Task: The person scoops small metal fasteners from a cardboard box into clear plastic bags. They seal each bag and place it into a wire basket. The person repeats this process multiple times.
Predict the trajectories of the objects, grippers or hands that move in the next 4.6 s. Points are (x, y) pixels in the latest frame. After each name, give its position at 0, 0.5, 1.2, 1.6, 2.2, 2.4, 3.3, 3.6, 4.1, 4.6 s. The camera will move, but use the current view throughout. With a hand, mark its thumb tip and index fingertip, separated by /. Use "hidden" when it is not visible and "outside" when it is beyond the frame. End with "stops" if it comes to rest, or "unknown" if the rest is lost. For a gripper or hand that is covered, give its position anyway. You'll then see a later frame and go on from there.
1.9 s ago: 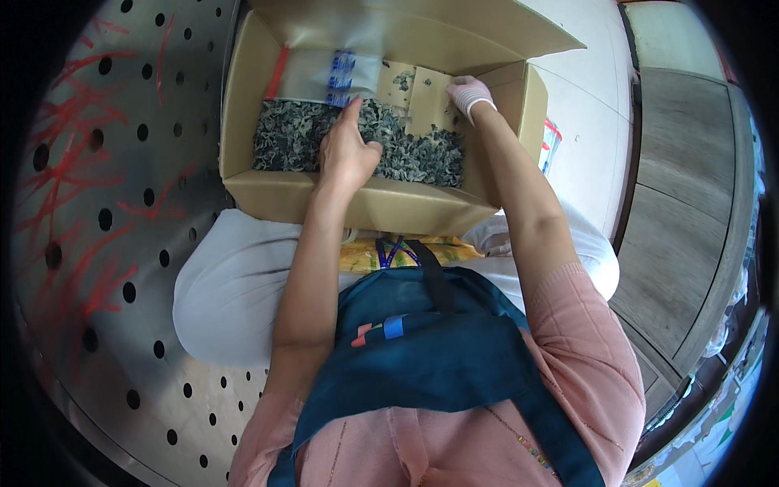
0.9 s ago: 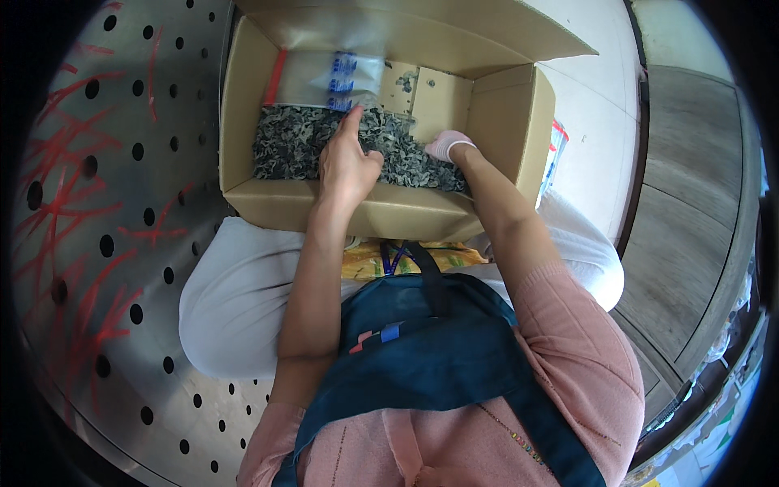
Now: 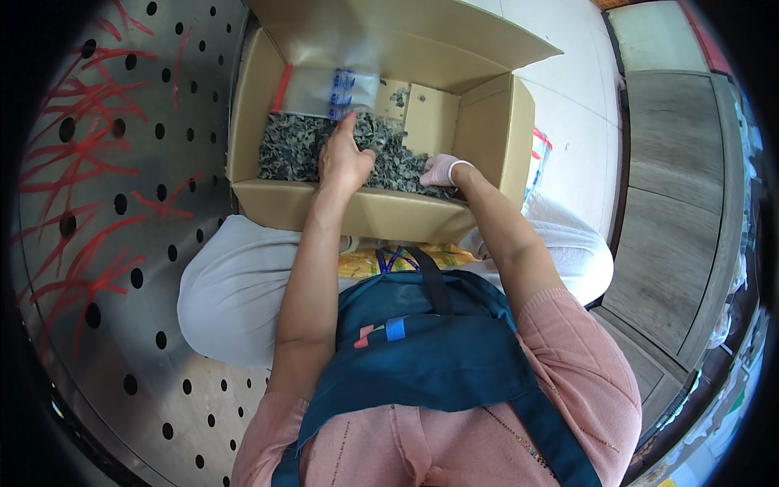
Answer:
left hand: (365, 150)/(349, 113) (372, 147)/(350, 112) (381, 150)/(359, 107) (374, 152)/(354, 110) (376, 150)/(363, 104) (378, 155)/(369, 109) (377, 151)/(360, 110) (370, 154)/(354, 112) (369, 156)/(353, 114) (364, 152)/(348, 111)
right hand: (424, 185)/(430, 175) (425, 138)/(427, 140) (375, 111)/(376, 117) (399, 105)/(396, 111) (378, 121)/(402, 121) (399, 117)/(415, 113) (433, 92)/(431, 93) (426, 133)/(443, 119) (396, 134)/(415, 120) (400, 176)/(407, 172)

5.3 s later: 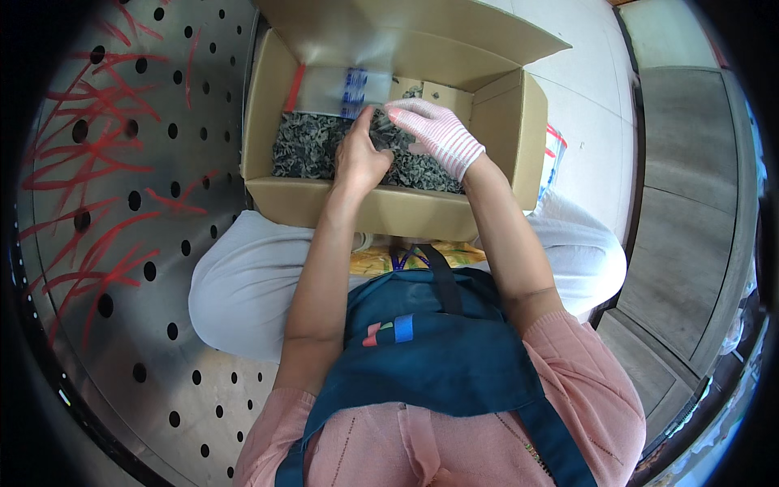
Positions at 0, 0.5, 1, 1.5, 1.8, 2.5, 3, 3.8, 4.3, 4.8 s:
clear plastic bag of dark pieces: (388, 131) (405, 123) (412, 92) (423, 94) (427, 104) (404, 130) (409, 139) (392, 135) stops
red peel-off strip: hidden (364, 115) outside outside outside (352, 52) hidden hidden hidden hidden
left hand: (382, 151)/(365, 107) (398, 141)/(394, 86) (422, 78)/outside (468, 143)/(419, 75) (480, 147)/(422, 71) (376, 104)/(388, 86) (376, 128)/(391, 97) (371, 143)/(369, 109) (367, 145)/(365, 108) (373, 145)/(370, 105)
right hand: (392, 112)/(392, 111) (435, 109)/(411, 122) (460, 112)/(436, 108) (480, 140)/(416, 94) (480, 124)/(422, 93) (454, 115)/(422, 109) (425, 140)/(444, 124) (419, 186)/(433, 172) (428, 188)/(431, 179) (416, 119)/(418, 109)

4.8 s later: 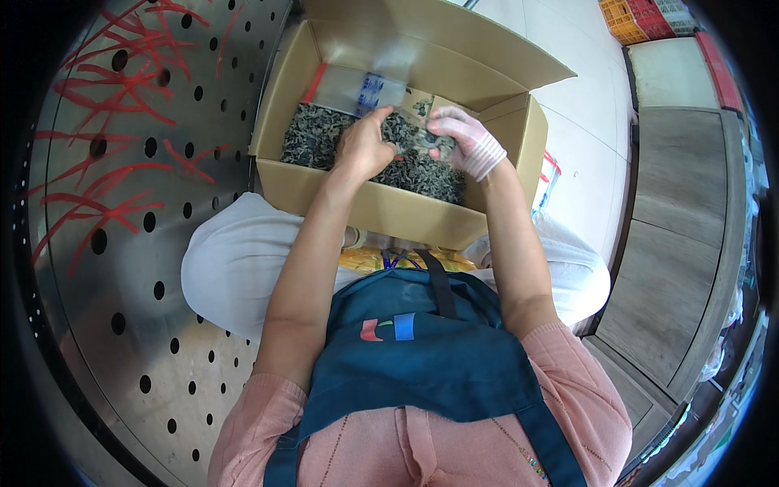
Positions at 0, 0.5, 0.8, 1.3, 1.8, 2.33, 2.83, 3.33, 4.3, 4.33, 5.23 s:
clear plastic bag of dark pieces: (402, 134) (403, 134) (411, 130) (457, 84) (458, 93) (422, 144) (420, 151) (418, 160) (427, 157) (427, 158) (440, 171)
red peel-off strip: hidden hidden hidden outside outside (431, 76) (425, 77) (411, 101) (438, 85) (438, 83) (478, 103)
left hand: (385, 145)/(388, 107) (384, 146)/(387, 107) (385, 135)/(408, 100) outside/(540, 9) (467, 171)/(443, 65) (435, 175)/(426, 113) (425, 148)/(417, 108) (413, 108)/(423, 112) (437, 159)/(422, 87) (436, 158)/(421, 88) (480, 112)/(485, 106)
right hand: (430, 125)/(432, 117) (425, 123)/(425, 112) (444, 141)/(444, 107) (459, 164)/(449, 73) (449, 177)/(453, 97) (424, 174)/(426, 131) (477, 134)/(451, 120) (455, 139)/(449, 136) (471, 122)/(455, 111) (470, 123)/(455, 111) (461, 123)/(463, 102)

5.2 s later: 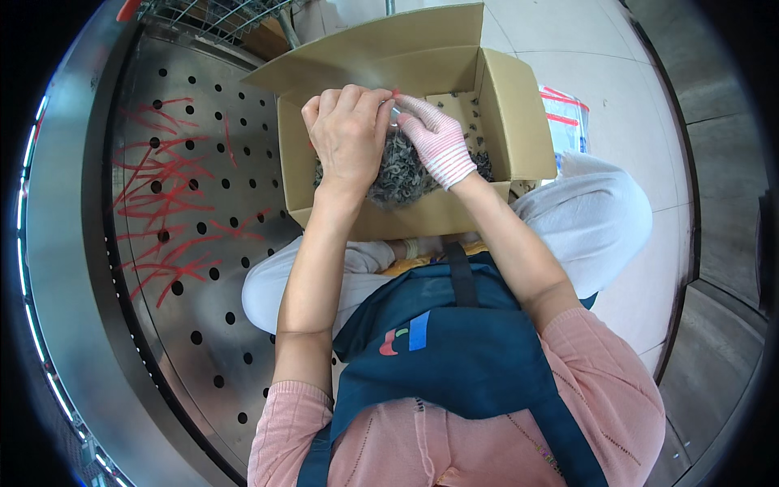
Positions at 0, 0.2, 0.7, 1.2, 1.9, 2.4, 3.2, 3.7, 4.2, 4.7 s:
clear plastic bag of dark pieces: (397, 164) (398, 166) (395, 170) (377, 166) (387, 168) (390, 157) (401, 152) (405, 151) stops
red peel-off strip: (394, 94) (385, 98) (362, 109) (340, 122) (169, 237) hidden hidden hidden hidden hidden
left hand: (389, 102)/(387, 95) (391, 104)/(389, 97) (385, 109)/(381, 106) (326, 110)/(329, 110) (185, 199)/(178, 202) (310, 149)/(290, 142) (361, 137)/(361, 126) (353, 133)/(356, 123) (345, 137)/(351, 137) (361, 140)/(366, 134)
right hand: (400, 116)/(395, 98) (397, 120)/(393, 103) (397, 123)/(390, 104) (395, 127)/(387, 113) (403, 120)/(394, 118) (411, 110)/(403, 111) (422, 102)/(413, 104) (427, 103)/(423, 100) (431, 105)/(428, 103) (420, 118)/(425, 100)

